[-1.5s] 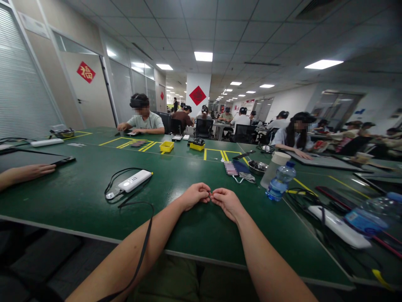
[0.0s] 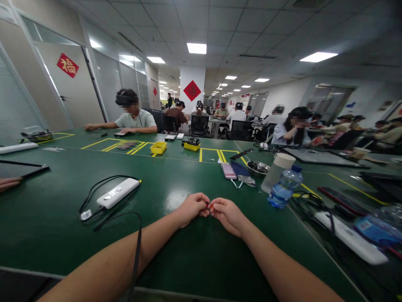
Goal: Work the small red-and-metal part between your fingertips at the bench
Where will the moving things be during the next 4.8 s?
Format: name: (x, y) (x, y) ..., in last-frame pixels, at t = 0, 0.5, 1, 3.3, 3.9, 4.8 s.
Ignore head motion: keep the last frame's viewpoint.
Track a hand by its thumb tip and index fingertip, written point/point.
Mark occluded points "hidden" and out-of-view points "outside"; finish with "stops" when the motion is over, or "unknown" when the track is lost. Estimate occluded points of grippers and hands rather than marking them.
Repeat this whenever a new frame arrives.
small dark metal part: (208, 206) (211, 200) (212, 187) hidden (215, 200) (212, 194)
tiny red tool: (212, 209) (217, 200) (219, 191) hidden hidden (219, 194)
left hand: (207, 208)/(210, 203) (211, 202)/(213, 197) (213, 190)/(213, 185) (211, 198)/(216, 197) (211, 201)/(213, 199) (209, 198)/(213, 193)
right hand: (214, 207)/(214, 206) (219, 198)/(218, 197) (224, 192)/(219, 191) unknown

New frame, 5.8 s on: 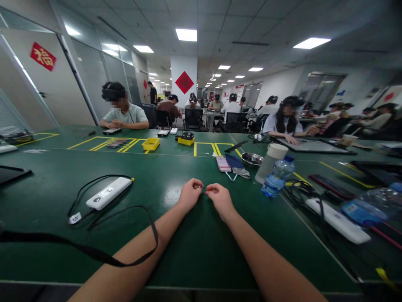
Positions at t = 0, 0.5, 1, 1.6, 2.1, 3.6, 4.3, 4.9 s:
small dark metal part: (201, 186) (203, 195) stops
tiny red tool: (208, 190) (207, 197) (209, 199) (208, 195) (208, 198) (208, 194) (207, 199) (207, 197)
left hand: (201, 190)/(202, 186) (202, 198)/(204, 194) (203, 202)/(203, 195) (203, 201)/(204, 195) (202, 199)/(205, 194) (203, 199)/(207, 193) (204, 202)/(208, 192) (202, 201)/(205, 195)

